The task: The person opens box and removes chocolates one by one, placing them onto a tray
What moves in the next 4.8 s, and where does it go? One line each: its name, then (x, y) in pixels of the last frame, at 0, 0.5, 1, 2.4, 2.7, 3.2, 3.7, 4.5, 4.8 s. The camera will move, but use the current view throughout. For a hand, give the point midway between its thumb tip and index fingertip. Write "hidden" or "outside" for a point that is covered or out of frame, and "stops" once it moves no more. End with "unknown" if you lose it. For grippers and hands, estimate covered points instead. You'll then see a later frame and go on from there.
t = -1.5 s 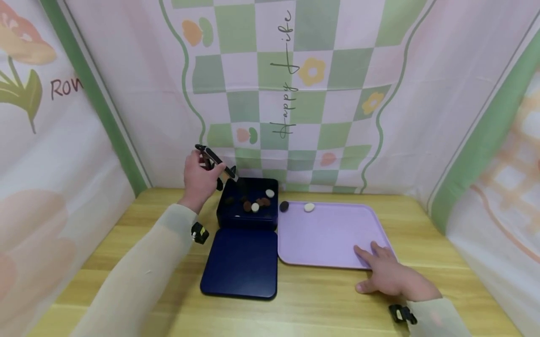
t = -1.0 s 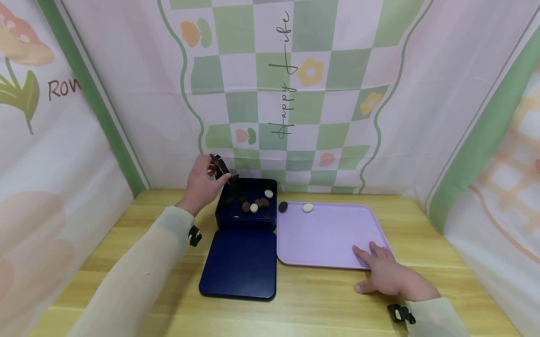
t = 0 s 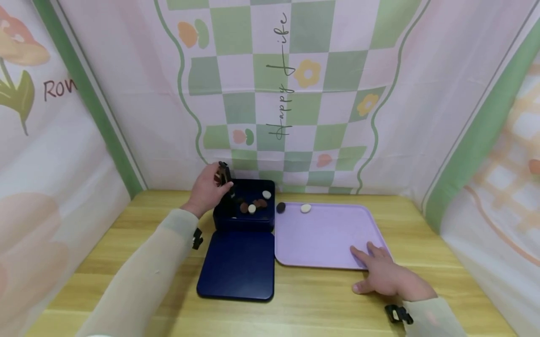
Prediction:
black and steel tongs: (227, 183) (218, 182) (204, 185) (201, 184) (203, 184) (219, 180) (254, 179) (302, 197) (307, 199)
left hand: (240, 179) (229, 172) (207, 172) (203, 177) (203, 176) (217, 171) (252, 170) (308, 192) (314, 195)

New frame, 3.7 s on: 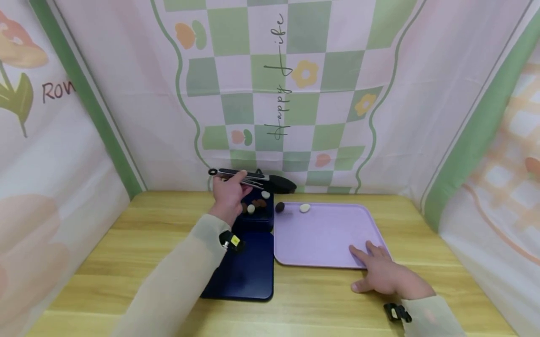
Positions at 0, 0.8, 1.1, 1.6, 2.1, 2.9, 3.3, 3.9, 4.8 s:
black and steel tongs: (252, 180) (301, 196) (305, 198) (310, 196) (308, 196) (244, 167) (232, 169) (229, 174) (226, 177)
left hand: (251, 170) (306, 192) (312, 195) (315, 192) (309, 184) (244, 155) (235, 157) (234, 165) (234, 169)

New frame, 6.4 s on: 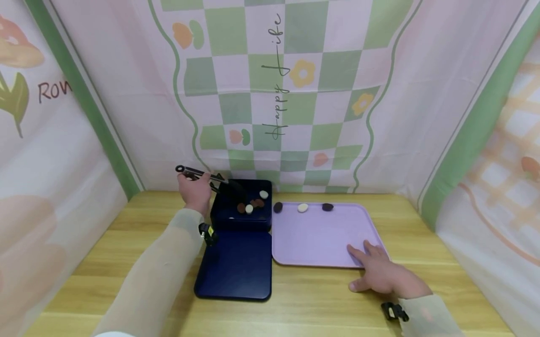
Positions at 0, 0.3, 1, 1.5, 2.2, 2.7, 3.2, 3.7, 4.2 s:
black and steel tongs: (211, 181) (211, 181) (230, 177) (278, 181) (323, 198) (332, 199) (335, 197) (331, 191) (284, 170)
left hand: (212, 171) (210, 173) (229, 170) (281, 175) (328, 193) (338, 195) (338, 191) (329, 181) (281, 156)

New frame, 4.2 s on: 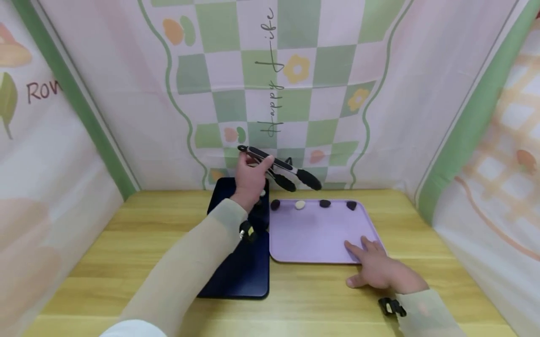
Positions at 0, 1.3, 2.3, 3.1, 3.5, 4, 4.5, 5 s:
black and steel tongs: (279, 168) (228, 183) (231, 190) (229, 187) (222, 188) (215, 179) (237, 174) (260, 183)
dark chocolate: hidden hidden hidden hidden hidden hidden (276, 196) (283, 209)
left hand: (277, 154) (228, 168) (238, 181) (236, 178) (224, 175) (213, 168) (234, 160) (266, 172)

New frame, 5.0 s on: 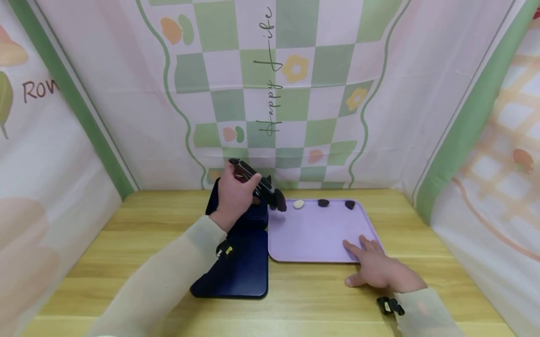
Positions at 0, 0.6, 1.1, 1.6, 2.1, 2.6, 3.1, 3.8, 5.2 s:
black and steel tongs: (258, 183) (271, 193) (272, 194) (275, 199) (271, 189) (230, 169) (216, 175) (210, 182) (204, 187)
dark chocolate: (282, 209) (279, 218) stops
left hand: (264, 171) (282, 184) (285, 186) (289, 190) (278, 179) (232, 157) (216, 164) (209, 175) (207, 177)

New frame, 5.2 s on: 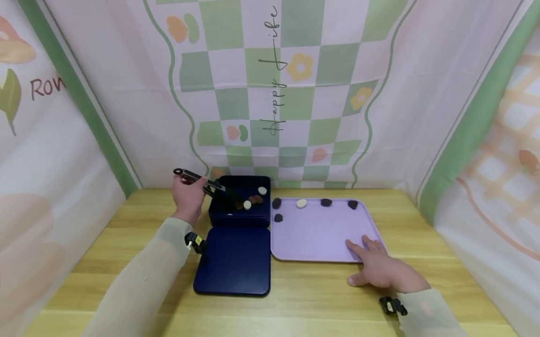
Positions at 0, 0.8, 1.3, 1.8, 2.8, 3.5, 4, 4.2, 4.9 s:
black and steel tongs: (208, 185) (202, 187) (202, 188) (210, 185) (262, 187) (280, 197) (282, 193) (277, 189) (239, 172)
brown oval chocolate: (239, 204) (239, 204) (242, 201) (251, 196) (296, 209) (304, 217) stops
left hand: (211, 175) (200, 176) (199, 179) (209, 176) (261, 174) (281, 183) (281, 180) (277, 177) (240, 162)

